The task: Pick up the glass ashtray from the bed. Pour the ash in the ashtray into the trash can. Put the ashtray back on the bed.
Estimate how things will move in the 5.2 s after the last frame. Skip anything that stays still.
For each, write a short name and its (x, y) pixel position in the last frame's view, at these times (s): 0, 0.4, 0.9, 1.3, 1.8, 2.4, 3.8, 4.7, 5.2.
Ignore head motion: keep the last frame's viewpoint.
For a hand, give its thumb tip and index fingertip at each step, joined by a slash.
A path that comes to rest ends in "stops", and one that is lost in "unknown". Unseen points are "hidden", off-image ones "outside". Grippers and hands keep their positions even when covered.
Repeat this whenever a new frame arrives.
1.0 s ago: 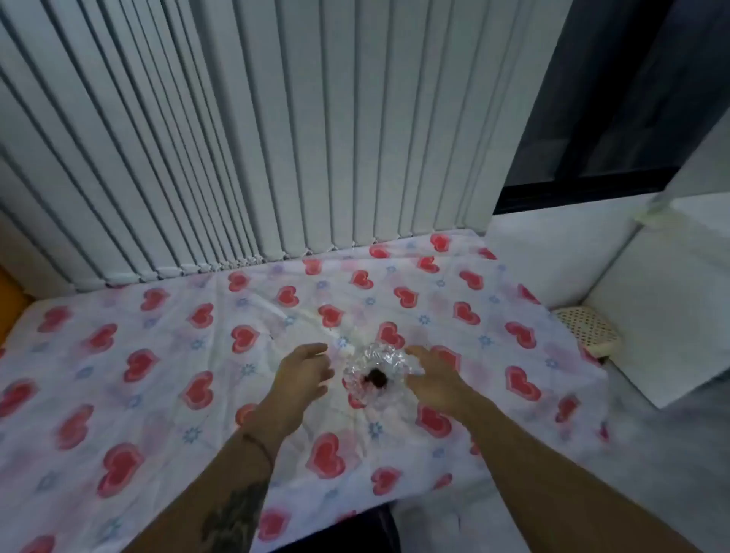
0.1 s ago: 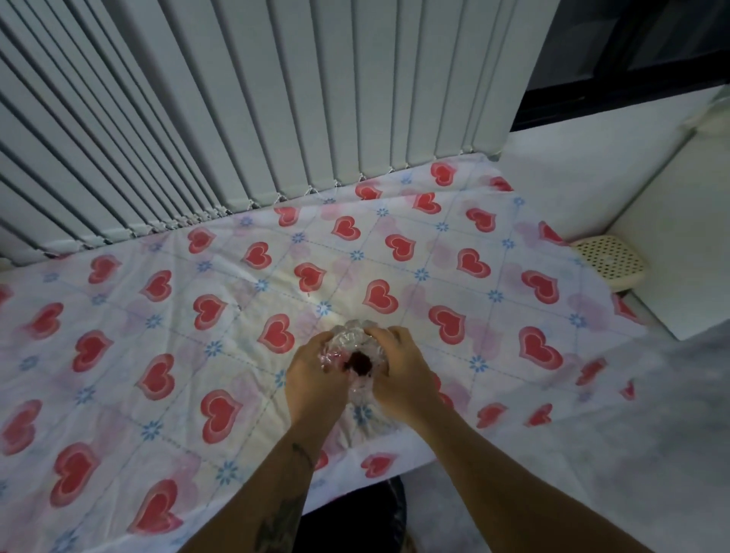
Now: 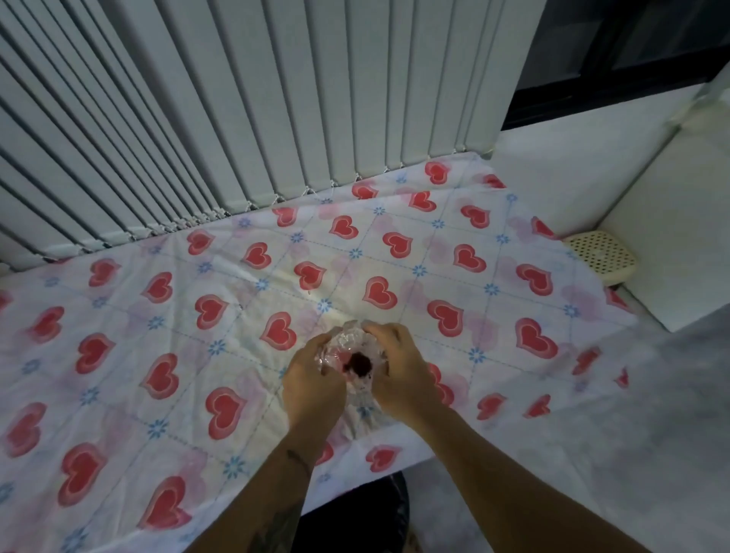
clear glass ashtray: (355, 359) (297, 471) outside outside (346, 546) (337, 521) (330, 519) (328, 521) (336, 517)
left hand: (328, 373)/(335, 335) (252, 470)/(272, 420) outside outside (329, 527)/(333, 504) (296, 518)/(302, 490) (318, 499)/(326, 497) (320, 524)/(317, 494) (322, 508)/(325, 488)
right hand: (370, 352)/(367, 326) (347, 478)/(324, 419) outside outside outside/(355, 524) (347, 527)/(346, 510) (350, 526)/(339, 513) (344, 530)/(338, 503) (347, 525)/(345, 498)

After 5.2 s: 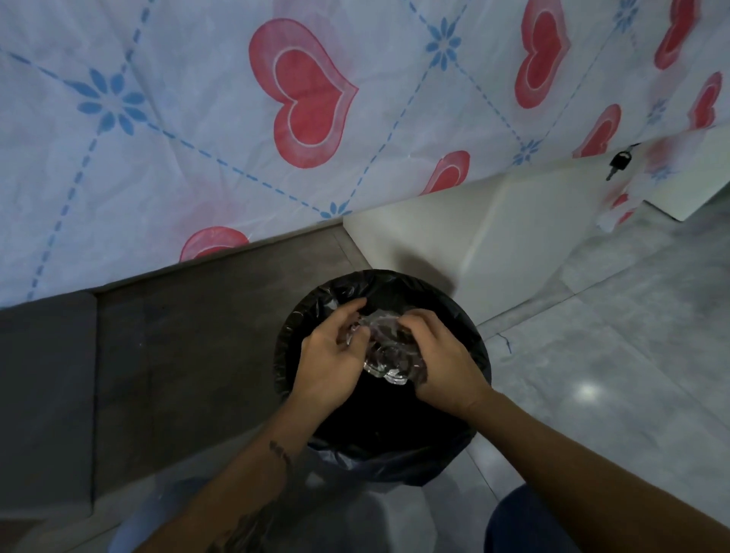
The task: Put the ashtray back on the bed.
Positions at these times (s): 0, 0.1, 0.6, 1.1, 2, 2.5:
clear glass ashtray: (388, 347) (401, 337) (547, 242) hidden outside outside
left hand: (364, 329)/(366, 300) (363, 322)/(374, 295) (439, 216)/(488, 158) unknown
right hand: (402, 368)/(395, 323) (415, 358)/(406, 328) (552, 263)/(517, 231) unknown

